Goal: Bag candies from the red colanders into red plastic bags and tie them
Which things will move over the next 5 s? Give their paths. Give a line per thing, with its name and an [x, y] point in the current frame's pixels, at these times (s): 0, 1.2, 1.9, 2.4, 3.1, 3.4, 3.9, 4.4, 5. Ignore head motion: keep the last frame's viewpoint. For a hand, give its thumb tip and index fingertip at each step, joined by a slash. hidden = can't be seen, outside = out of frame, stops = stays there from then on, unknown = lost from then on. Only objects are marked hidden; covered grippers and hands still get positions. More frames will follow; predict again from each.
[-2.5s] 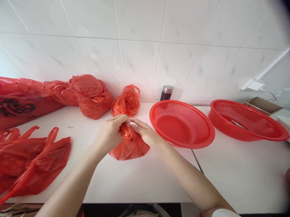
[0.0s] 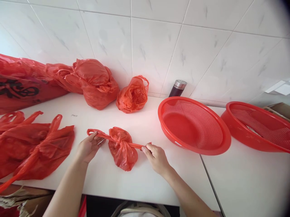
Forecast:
small red plastic candy bag: [123, 149] [116, 149] [118, 152] [123, 149] [82, 147] [69, 146] [66, 157] outside outside
left hand: [99, 131]/[97, 137] [105, 147]/[106, 146] [106, 152]/[106, 149] [109, 152]/[113, 142] [75, 148]/[71, 137] [84, 155]/[85, 150] [52, 151]/[40, 158] outside outside
right hand: [144, 147]/[151, 155] [130, 139]/[130, 137] [133, 134]/[129, 139] [136, 132]/[141, 141] [133, 134]/[134, 136] [132, 136]/[133, 137] [131, 139]/[131, 140] [129, 141]/[132, 141] [129, 143]/[133, 141]

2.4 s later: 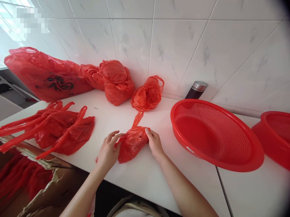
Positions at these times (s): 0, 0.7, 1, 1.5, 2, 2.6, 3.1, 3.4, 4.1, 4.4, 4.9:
small red plastic candy bag: [132, 143] [99, 134] [90, 132] [87, 140] [4, 153] [41, 188] [53, 175] [54, 177] [44, 177] [38, 178] [23, 178]
left hand: [120, 144]/[125, 136] [94, 134]/[92, 125] [100, 142]/[101, 138] [78, 133]/[70, 137] outside/[0, 143] [40, 178]/[42, 179] [53, 180]/[51, 177] [45, 186]/[43, 181] unknown
right hand: [147, 129]/[151, 139] [144, 131]/[144, 134] [142, 133]/[143, 134] [140, 135]/[141, 137] [139, 138]/[142, 138] [139, 139]/[143, 139] [139, 139]/[144, 139] [139, 139]/[143, 139] [138, 139]/[142, 139] stops

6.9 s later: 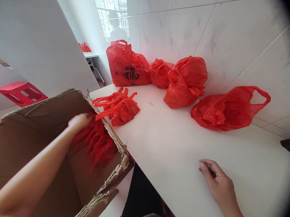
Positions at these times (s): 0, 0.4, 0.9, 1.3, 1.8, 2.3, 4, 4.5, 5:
small red plastic candy bag: [123, 112] [123, 113] [75, 125] [107, 160] [107, 157] [107, 152] hidden hidden hidden
small red plastic candy bag: [115, 103] [115, 103] [115, 103] [115, 103] [115, 103] [115, 103] hidden hidden [109, 161]

